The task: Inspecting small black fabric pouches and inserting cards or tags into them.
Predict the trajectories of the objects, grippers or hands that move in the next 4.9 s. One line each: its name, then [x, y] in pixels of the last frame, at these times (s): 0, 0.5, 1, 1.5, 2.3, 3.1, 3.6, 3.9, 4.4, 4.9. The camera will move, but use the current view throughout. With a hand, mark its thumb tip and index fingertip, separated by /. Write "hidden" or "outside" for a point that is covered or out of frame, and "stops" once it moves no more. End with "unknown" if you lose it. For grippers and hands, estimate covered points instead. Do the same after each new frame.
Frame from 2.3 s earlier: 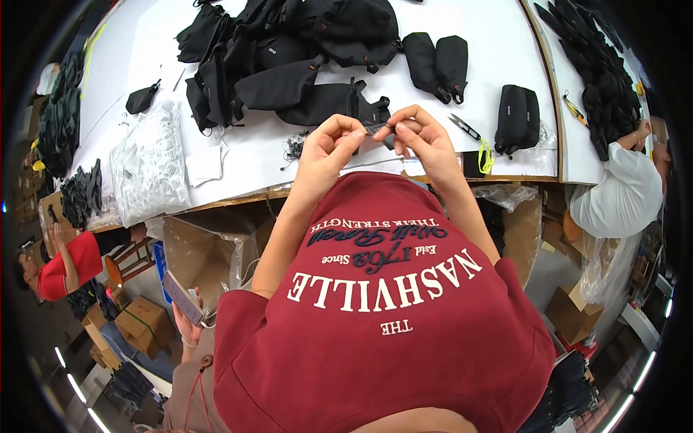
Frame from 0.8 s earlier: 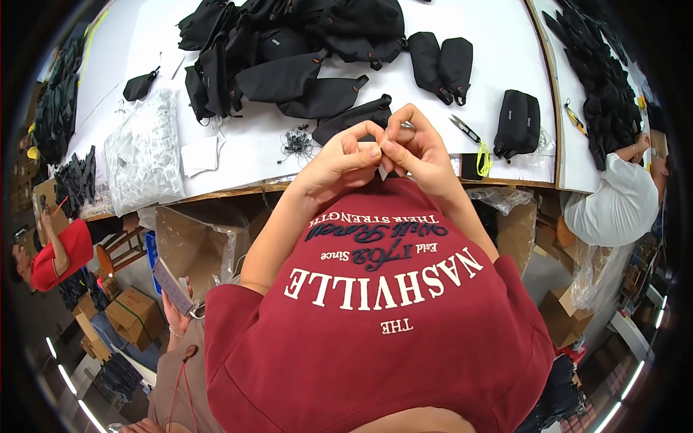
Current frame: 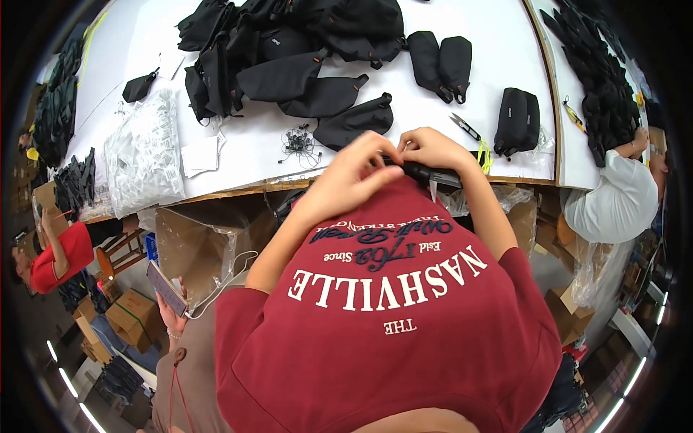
black zippered fabric pouch: [429, 173] [387, 144] [369, 161] [366, 166] [360, 162] [328, 192] [341, 181] [348, 134] [342, 145] [342, 140]
dark gray card tag: hidden hidden hidden hidden hidden [447, 107] [375, 86] [357, 86] hidden hidden
black zippered fabric pouch: hidden hidden hidden hidden hidden hidden hidden [208, 84] [208, 84] [237, 111]
left hand: [397, 175]/[396, 165] [365, 160]/[373, 143] [343, 171]/[356, 156] [340, 172]/[349, 164] [343, 173]/[335, 163] [315, 204]/[316, 192] [331, 198]/[320, 184] [334, 158]/[328, 143] [288, 108]/[292, 108] [221, 124]/[213, 118]
right hand: [402, 158]/[402, 155] [421, 146]/[417, 141] [398, 169]/[396, 161] [390, 164]/[386, 158] [421, 172]/[401, 148] [457, 112]/[451, 113] [389, 75]/[386, 93] [362, 89]/[392, 96] [370, 153]/[383, 143] [366, 147]/[379, 138]

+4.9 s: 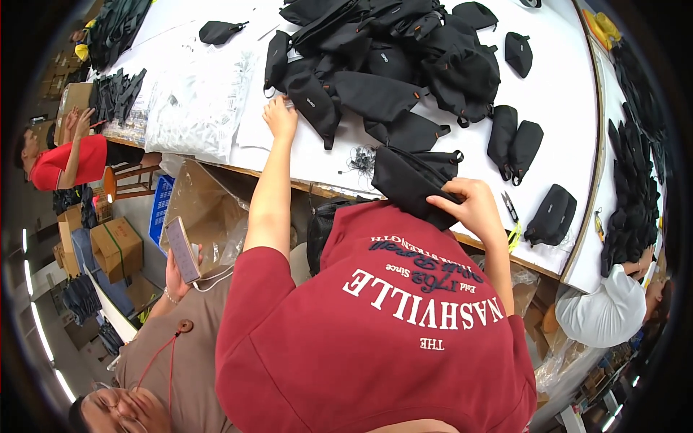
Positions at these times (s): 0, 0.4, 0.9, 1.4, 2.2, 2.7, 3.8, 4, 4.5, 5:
black zippered fabric pouch: [415, 184] [408, 181] [409, 168] [416, 155] [418, 160] [424, 188] [391, 147] [388, 147] [377, 154] [380, 167]
left hand: [290, 106]/[285, 97] [335, 106]/[336, 103] [388, 148]/[390, 134] [388, 119]/[394, 114] [404, 126]/[410, 124] [441, 132]/[453, 144] [392, 79]/[408, 104] [377, 76]/[388, 102] [349, 79]/[369, 101] [369, 93]/[392, 120]
right hand: [434, 200]/[447, 196] [427, 206]/[441, 201] [436, 210]/[444, 200] [482, 222]/[484, 205] [465, 213]/[470, 203] [468, 147]/[471, 136] [417, 228]/[423, 220] [427, 218]/[428, 203] [430, 235]/[431, 219] [424, 250]/[428, 240]

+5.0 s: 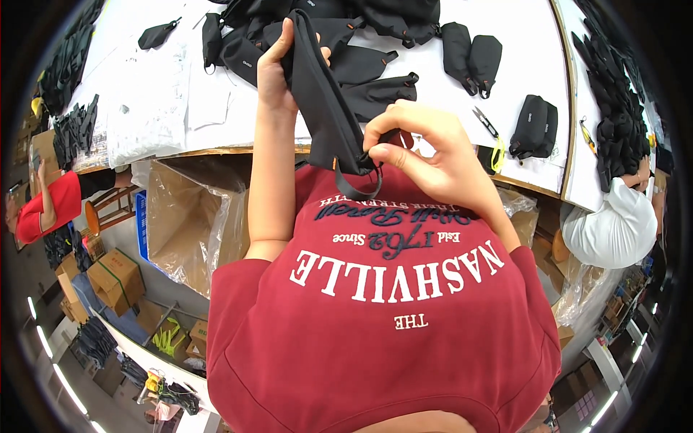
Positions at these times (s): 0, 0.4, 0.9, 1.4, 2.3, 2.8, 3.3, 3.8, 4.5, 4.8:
black zippered fabric pouch: [325, 100] [358, 96] [365, 128] [378, 161] [489, 66] stops
small clear plastic bag: hidden hidden hidden [557, 148] [557, 148] [557, 148] [557, 148] [559, 150] [565, 153] [594, 163]
left hand: [283, 22]/[313, 39] [287, 57]/[308, 44] [340, 113]/[341, 99] [344, 160]/[355, 137] [305, 132]/[297, 128] [322, 146]/[321, 145] [311, 142]/[310, 144] [322, 154]/[321, 156] [362, 148]/[359, 149] [457, 131]/[456, 124]
right hand: [378, 152]/[379, 140] [415, 110]/[404, 93] [418, 137]/[417, 76] [425, 148]/[415, 132] [455, 99]/[456, 88] [511, 114]/[509, 109] [538, 155]/[541, 156] [536, 159]/[538, 156] [546, 146]/[550, 149] [573, 166]/[567, 154]

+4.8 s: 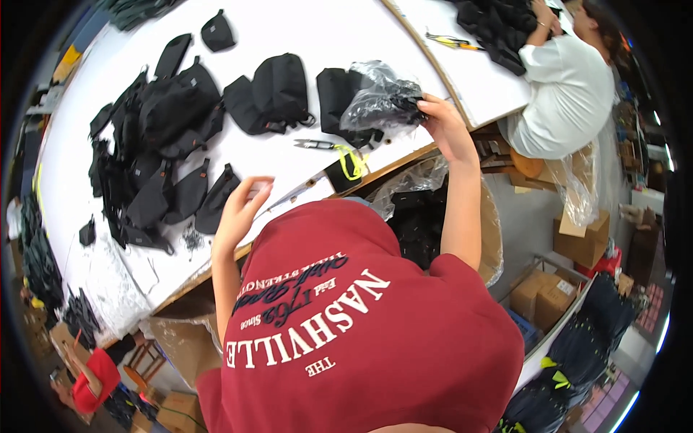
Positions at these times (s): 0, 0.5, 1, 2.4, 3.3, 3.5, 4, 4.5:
small clear plastic bag: [377, 97] [228, 170] [192, 205] [240, 256] [223, 229] [214, 276] [224, 295] hidden
bundle of black tag strings: [407, 103] [337, 152] [264, 184] stops
bundle of black tag strings: [375, 105] [237, 182] [212, 207] [249, 244] [326, 140] [321, 151] [274, 162] [278, 163]
left hand: [268, 191]/[271, 181] [217, 162]/[234, 152] [177, 205]/[192, 170] [231, 248]/[240, 237] [245, 221]/[233, 206] [225, 274]/[212, 268] [236, 303]/[233, 319] [325, 322]/[315, 321]
right hand: [419, 101]/[406, 95] [342, 155]/[325, 140] [259, 191]/[254, 183] [278, 221]/[263, 218] [338, 111]/[312, 116] [317, 126]/[301, 135] [260, 150]/[257, 160] [261, 153]/[262, 161]

